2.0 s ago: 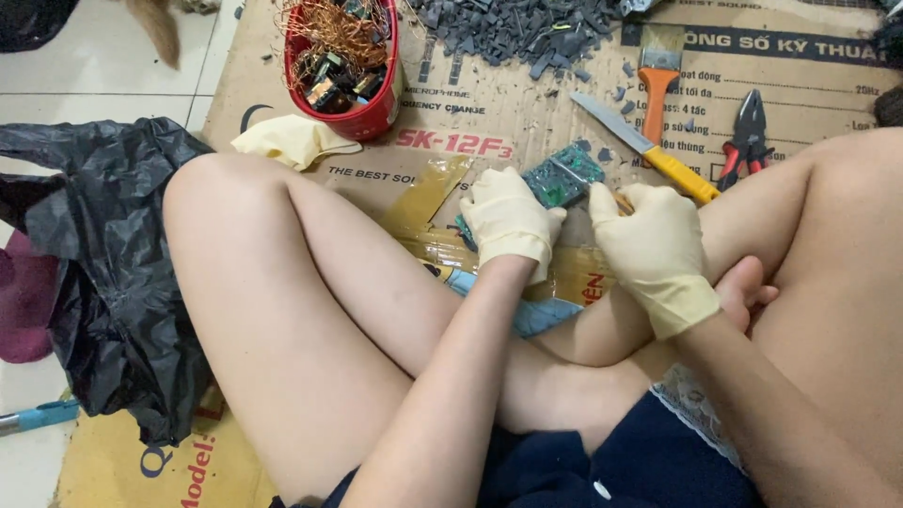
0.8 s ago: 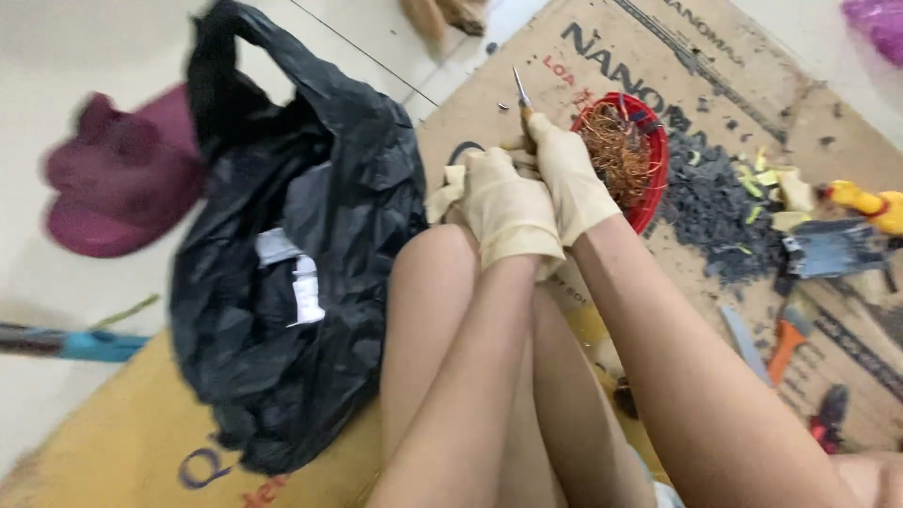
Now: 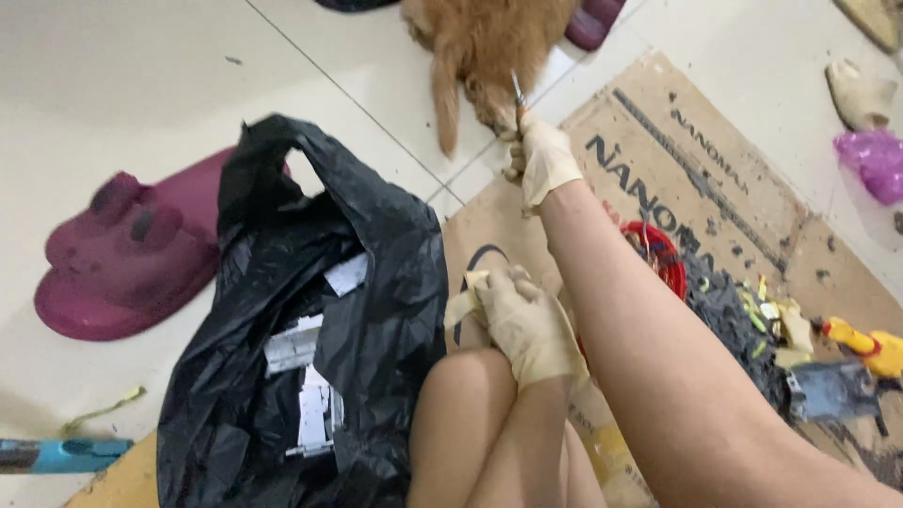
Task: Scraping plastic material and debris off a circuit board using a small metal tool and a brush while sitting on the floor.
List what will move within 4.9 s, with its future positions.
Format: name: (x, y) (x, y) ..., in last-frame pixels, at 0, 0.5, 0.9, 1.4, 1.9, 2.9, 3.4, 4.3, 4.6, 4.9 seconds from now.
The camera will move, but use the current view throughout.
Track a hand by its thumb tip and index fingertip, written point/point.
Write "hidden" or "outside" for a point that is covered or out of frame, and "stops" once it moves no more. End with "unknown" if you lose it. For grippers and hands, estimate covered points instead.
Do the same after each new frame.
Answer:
green circuit board: outside outside outside outside outside outside (697, 483) (675, 468) (681, 470) (683, 469)
small screwdriver with amber handle: (521, 109) (499, 86) (504, 97) (491, 98) (602, 176) outside outside outside outside outside
left hand: (518, 281)/(515, 273) (520, 286)/(528, 277) (526, 292)/(533, 282) (523, 291)/(533, 281) (520, 280)/(531, 279) (649, 413)/(643, 407) (688, 506)/(668, 458) (673, 499)/(651, 443) (681, 500)/(656, 441) (681, 499)/(659, 445)
right hand: (528, 104)/(509, 135) (499, 92)/(493, 106) (505, 101)/(500, 119) (492, 100)/(494, 111) (601, 201)/(591, 214) outside outside outside outside outside/(737, 491)

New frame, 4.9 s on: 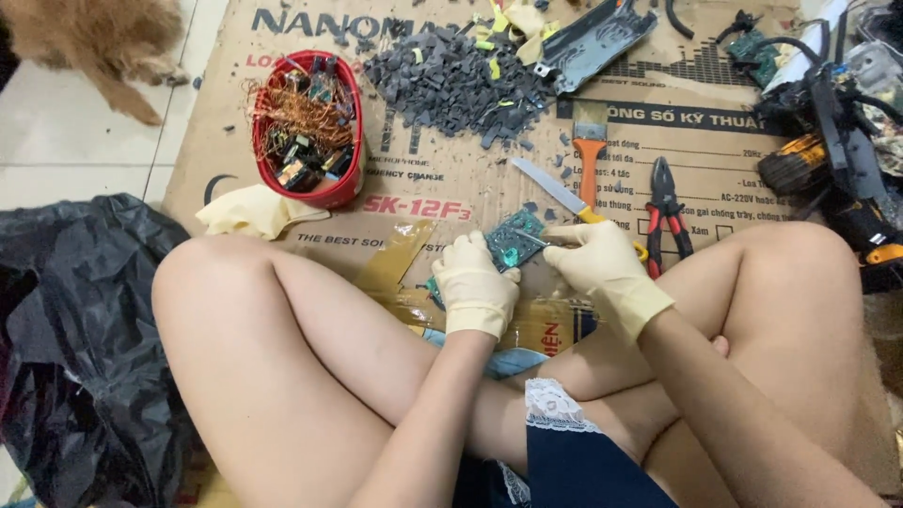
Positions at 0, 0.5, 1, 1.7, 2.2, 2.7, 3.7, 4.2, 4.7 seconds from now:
right hand: (547, 250)/(550, 234) (558, 263)/(562, 248) (557, 268)/(559, 251) (562, 268)/(556, 253) (542, 255)/(548, 236) (548, 260)/(548, 245) (559, 254)/(556, 237) (538, 247)/(535, 233) (537, 248)/(529, 239)

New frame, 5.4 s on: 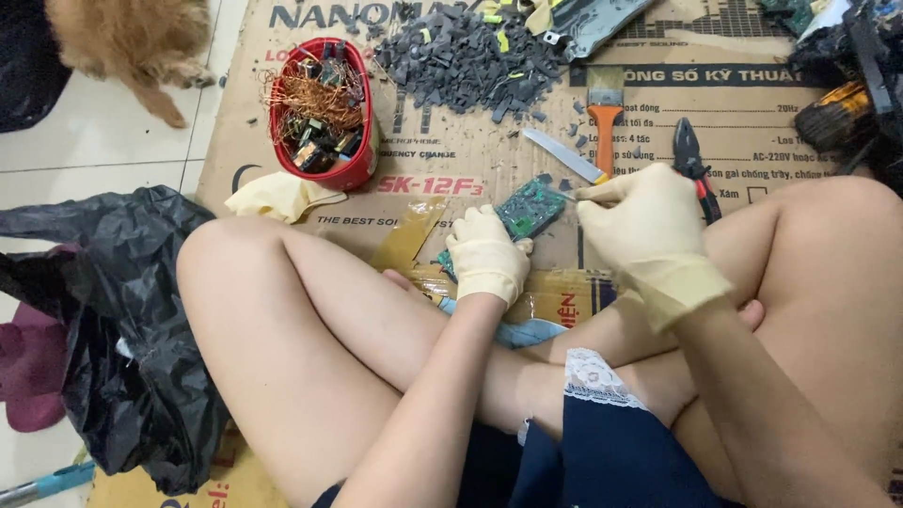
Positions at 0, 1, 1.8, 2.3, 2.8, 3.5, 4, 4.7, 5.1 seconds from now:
small screwdriver with amber handle: (595, 202) (578, 206) (587, 199) (589, 200) (607, 208) (615, 218) (587, 231) (602, 234) (605, 228)
left hand: (532, 244)/(489, 223) (534, 247)/(492, 224) (533, 245)/(489, 222) (532, 247)/(489, 223) (536, 243)/(492, 226) (518, 248)/(484, 228) (522, 257)/(487, 230) stops
right hand: (581, 213)/(579, 196) (564, 211)/(564, 203) (580, 208)/(573, 196) (580, 204)/(574, 190) (594, 212)/(597, 199) (604, 222)/(608, 208) (575, 233)/(577, 225) (591, 236)/(587, 229) (595, 226)/(594, 215)

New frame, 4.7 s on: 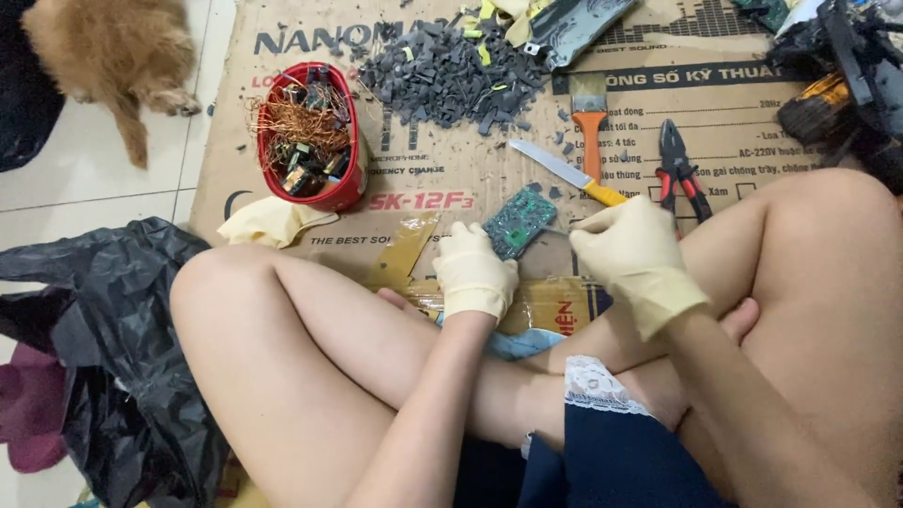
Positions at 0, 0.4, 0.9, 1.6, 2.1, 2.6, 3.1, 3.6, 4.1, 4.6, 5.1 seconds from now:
small screwdriver with amber handle: (586, 237) (588, 231) (551, 245) (546, 246) (537, 249) (550, 243) (538, 254) (552, 237) (559, 246) (556, 236) (559, 224)
right hand: (575, 240)/(571, 232) (578, 230)/(577, 219) (539, 245)/(534, 240) (535, 243)/(528, 245) (527, 252)/(524, 243) (540, 245)/(531, 234) (522, 254)/(522, 247) (539, 239)/(537, 224) (552, 248)/(543, 251) (553, 249)/(546, 254) (563, 247)/(558, 253)

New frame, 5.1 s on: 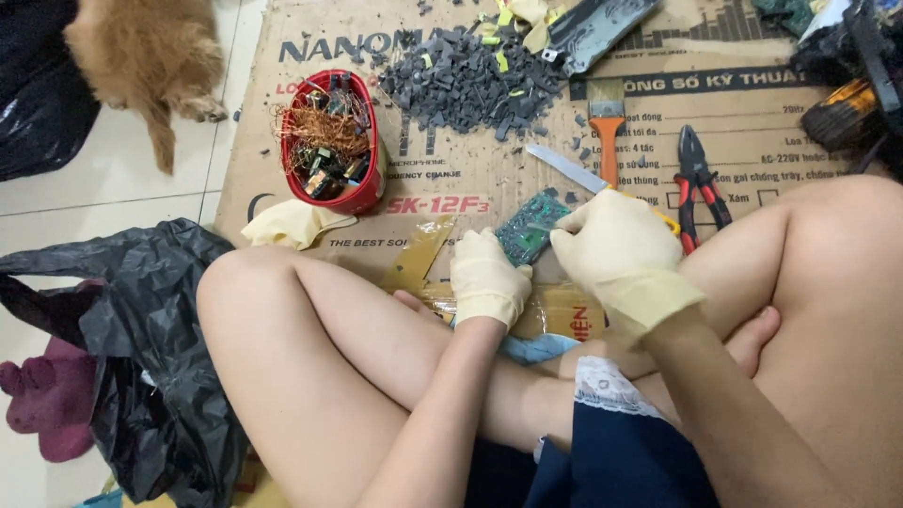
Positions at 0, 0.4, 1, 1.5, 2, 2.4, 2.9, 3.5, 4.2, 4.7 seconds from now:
green circuit board: (516, 238) (512, 239) (507, 242) (510, 239) (547, 226) (546, 225) (546, 224) (549, 228) (546, 223) (545, 221)
small screwdriver with amber handle: (569, 230) (564, 242) (571, 262) (564, 250) (584, 260) (629, 235) (584, 239) (594, 234) (572, 242) (596, 222)
left hand: (525, 269)/(491, 244) (523, 270)/(484, 237) (522, 274)/(472, 241) (509, 279)/(473, 264) (533, 267)/(503, 239) (533, 272)/(487, 235) (530, 268)/(497, 246) (531, 272)/(498, 249) (532, 267)/(500, 249) (533, 269)/(495, 237)
right hand: (572, 252)/(567, 258) (560, 244)/(560, 253) (574, 278)/(578, 277) (565, 258)/(571, 249) (573, 271)/(578, 253) (622, 235)/(620, 233) (570, 242)/(580, 244) (586, 230)/(589, 239) (568, 236)/(572, 243) (590, 216)/(593, 228)

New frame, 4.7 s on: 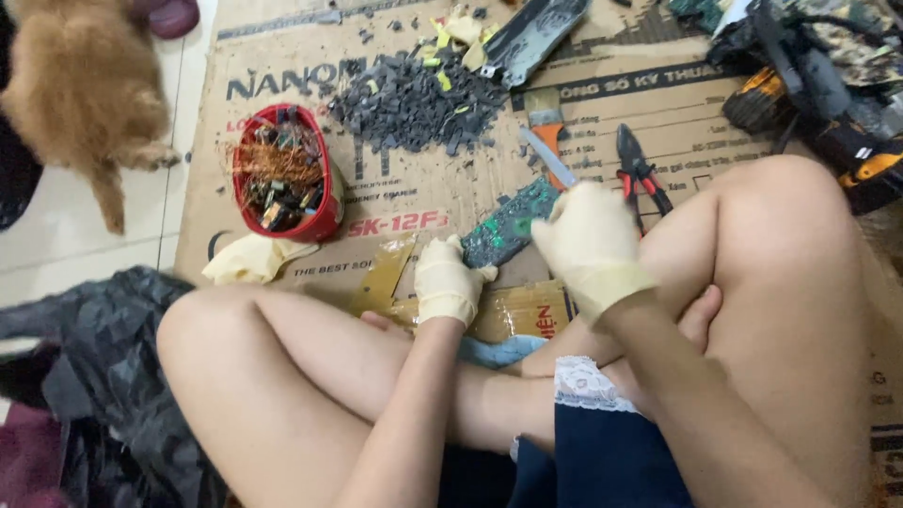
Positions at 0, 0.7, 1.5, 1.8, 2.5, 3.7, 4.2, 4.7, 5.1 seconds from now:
small screwdriver with amber handle: (547, 226) (549, 228) (540, 251) (544, 247) (548, 246) (540, 239) (533, 254) (525, 246) (539, 239)
right hand: (540, 221)/(545, 232) (543, 226)/(549, 235) (542, 238)/(542, 244) (528, 245)/(543, 252) (545, 237)/(547, 245) (535, 236)/(546, 237) (525, 259)/(531, 264) (528, 253)/(538, 258) (522, 253)/(531, 256)

